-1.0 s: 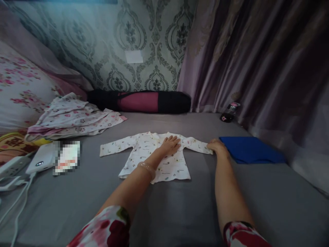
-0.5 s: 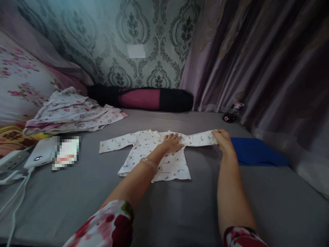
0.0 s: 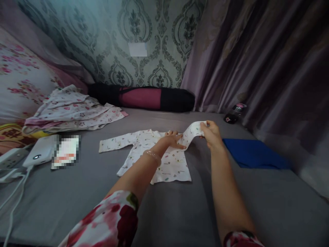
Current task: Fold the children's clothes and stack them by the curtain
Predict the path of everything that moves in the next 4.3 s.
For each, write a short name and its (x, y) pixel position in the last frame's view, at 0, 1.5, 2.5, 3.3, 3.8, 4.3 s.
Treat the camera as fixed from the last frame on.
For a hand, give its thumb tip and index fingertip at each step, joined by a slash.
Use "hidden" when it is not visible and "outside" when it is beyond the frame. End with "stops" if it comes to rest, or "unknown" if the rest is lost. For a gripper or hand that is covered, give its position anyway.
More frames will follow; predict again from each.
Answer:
left hand: (186, 149)/(183, 135) (149, 139)/(151, 131) (155, 144)/(158, 139) (155, 145)/(157, 137) (152, 142)/(155, 137) (145, 139)/(150, 135)
right hand: (201, 123)/(203, 122) (173, 133)/(174, 133) (158, 147)/(159, 140) (172, 141)/(178, 135) (156, 143)/(156, 136) (155, 143)/(155, 137)

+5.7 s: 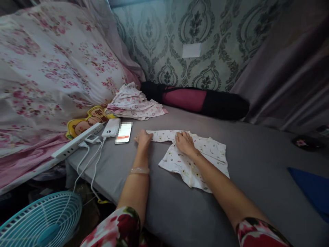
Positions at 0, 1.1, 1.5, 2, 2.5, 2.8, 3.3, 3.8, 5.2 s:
left hand: (152, 134)/(148, 134) (157, 120)/(155, 118) (171, 121)/(167, 118) (191, 131)/(188, 126) (181, 130)/(183, 125) (177, 135)/(181, 127) (182, 140)/(185, 134) (191, 144)/(192, 138) (192, 145)/(190, 137)
right hand: (176, 137)/(176, 136) (170, 139)/(176, 132) (183, 137)/(181, 132) (205, 138)/(198, 139) (200, 145)/(199, 139) (204, 146)/(204, 135) (206, 150)/(204, 135) (193, 147)/(192, 139) (201, 147)/(202, 140)

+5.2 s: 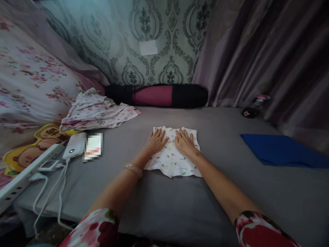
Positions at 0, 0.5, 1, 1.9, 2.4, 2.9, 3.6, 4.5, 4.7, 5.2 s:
white patterned baby shirt: (172, 150) (172, 150) (172, 150) (174, 152) (173, 150) (175, 140) (174, 135) stops
left hand: (168, 139)/(165, 131) (161, 140)/(159, 132) (153, 143)/(147, 146) (145, 168)/(149, 161) (148, 157)/(148, 155) (150, 136)/(151, 138) (155, 127)/(156, 127) (155, 129)/(152, 127) (166, 132)/(165, 130) (171, 136)/(171, 130)
right hand: (176, 138)/(176, 131) (186, 139)/(187, 132) (199, 139)/(197, 136) (207, 178)/(197, 168) (201, 160)/(198, 158) (202, 141)/(199, 137) (196, 130)/(193, 127) (197, 131)/(198, 131) (189, 131)/(187, 130) (175, 136)/(174, 130)

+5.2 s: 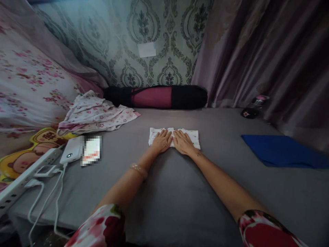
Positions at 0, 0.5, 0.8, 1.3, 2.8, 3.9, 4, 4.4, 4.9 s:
left hand: (171, 138)/(171, 133) (160, 137)/(158, 131) (156, 136)/(155, 130) (166, 138)/(164, 132) (147, 135)/(149, 133) (144, 137)/(146, 133) (143, 137)/(146, 132) (142, 137)/(145, 132) (146, 137)/(149, 130)
right hand: (175, 139)/(174, 132) (184, 138)/(186, 131) (189, 137)/(191, 131) (181, 139)/(183, 132) (164, 136)/(166, 130) (151, 138)/(154, 131) (150, 138)/(153, 131) (149, 137)/(151, 130) (155, 137)/(157, 130)

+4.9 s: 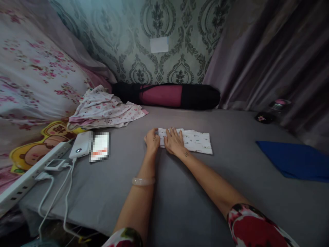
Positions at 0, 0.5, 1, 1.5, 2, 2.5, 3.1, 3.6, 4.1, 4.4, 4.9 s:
white patterned baby shirt: (185, 140) (185, 140) (185, 140) (185, 140) (185, 140) (185, 140) (185, 140) (185, 140) (186, 140) (186, 140) (190, 122)
left hand: (154, 136)/(158, 130) (158, 135)/(160, 130) (161, 135)/(164, 131) (164, 136)/(167, 132) (165, 137)/(168, 133) (165, 138)/(168, 134) (173, 138)/(171, 135) (165, 134)/(167, 130) (166, 132)/(168, 131) (166, 130)/(168, 129) (167, 117)/(169, 115)
right hand: (164, 137)/(166, 130) (170, 137)/(173, 130) (175, 137)/(177, 131) (181, 137)/(184, 131) (187, 138)/(189, 132) (193, 138)/(196, 132) (197, 139)/(199, 134) (200, 136)/(199, 133) (202, 137)/(200, 136) (203, 134)/(201, 133) (212, 122)/(209, 120)

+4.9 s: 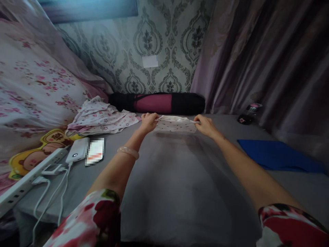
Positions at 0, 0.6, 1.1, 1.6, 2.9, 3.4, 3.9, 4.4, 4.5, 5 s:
white patterned baby shirt: (176, 124) (175, 142) stops
left hand: (157, 122)/(159, 119) (154, 145)/(161, 141) (155, 145)/(158, 146) (173, 148)/(172, 138) (167, 139)/(166, 134) (168, 140)/(166, 134) (160, 139)/(158, 134) (157, 143)/(155, 138) (156, 144)/(154, 139) (152, 143)/(151, 139)
right hand: (196, 124)/(194, 122) (197, 147)/(190, 144) (194, 148)/(188, 150) (175, 144)/(174, 137) (171, 141)/(171, 135) (182, 141)/(183, 135) (189, 141)/(191, 136) (186, 141)/(187, 135) (185, 142)/(187, 136) (178, 141)/(180, 135)

